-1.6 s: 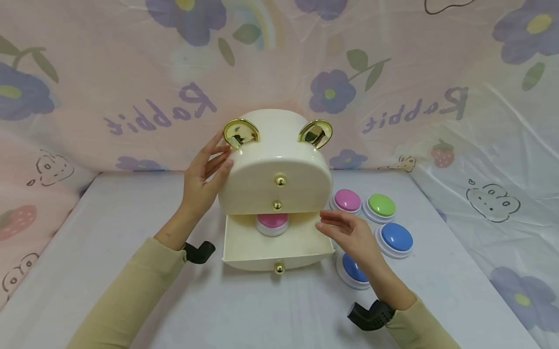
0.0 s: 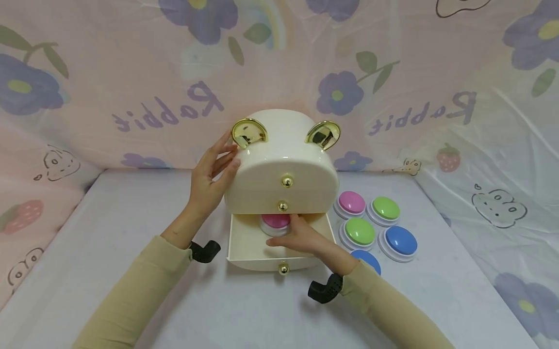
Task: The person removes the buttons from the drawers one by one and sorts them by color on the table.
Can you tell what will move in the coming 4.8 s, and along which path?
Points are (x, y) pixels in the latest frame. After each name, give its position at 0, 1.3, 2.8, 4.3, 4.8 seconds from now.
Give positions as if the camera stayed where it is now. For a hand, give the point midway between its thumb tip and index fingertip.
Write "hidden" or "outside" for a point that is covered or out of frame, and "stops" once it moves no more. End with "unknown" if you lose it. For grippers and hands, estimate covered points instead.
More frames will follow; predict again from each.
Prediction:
pink button with white base: (275, 223) (271, 236) (278, 233) (327, 228) (346, 231)
right hand: (276, 222) (273, 239) (279, 232) (332, 226) (350, 228)

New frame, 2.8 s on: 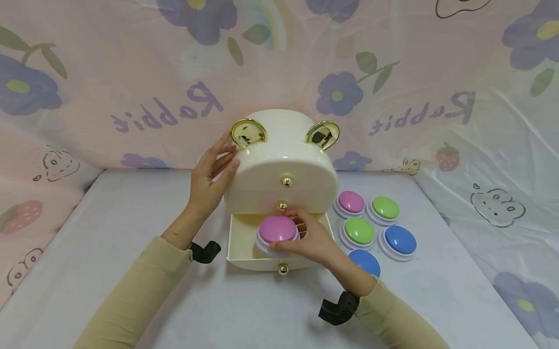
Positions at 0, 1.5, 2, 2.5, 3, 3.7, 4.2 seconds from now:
pink button with white base: (278, 234) (327, 229) (345, 231) (363, 238) (384, 250) (401, 263) (407, 269)
right hand: (279, 232) (331, 227) (349, 228) (366, 232) (389, 246) (409, 260) (416, 266)

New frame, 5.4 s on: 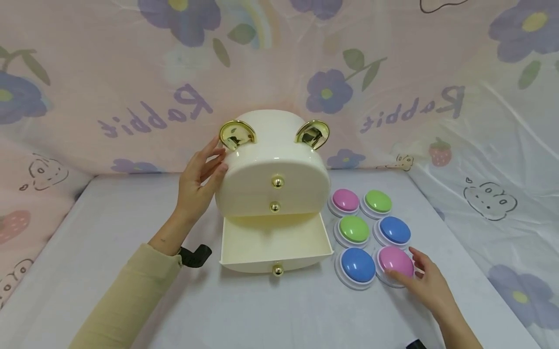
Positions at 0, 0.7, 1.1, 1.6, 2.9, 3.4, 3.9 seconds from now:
right hand: (403, 259) (379, 240) (348, 252) (308, 277) (279, 278) (282, 270) (281, 263)

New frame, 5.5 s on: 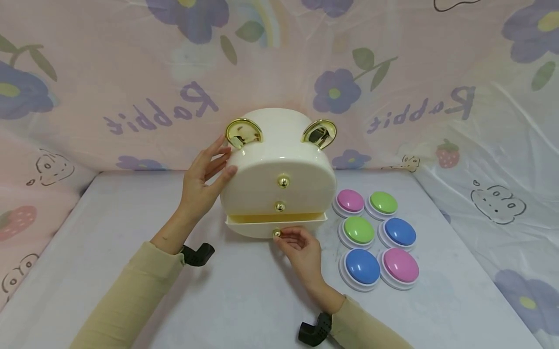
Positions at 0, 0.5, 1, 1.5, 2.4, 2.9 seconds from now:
left hand: (231, 153) (230, 153) (230, 153) (230, 153) (220, 172) (221, 193)
right hand: (280, 238) (279, 231) (280, 230) (288, 234) (332, 222) (343, 220)

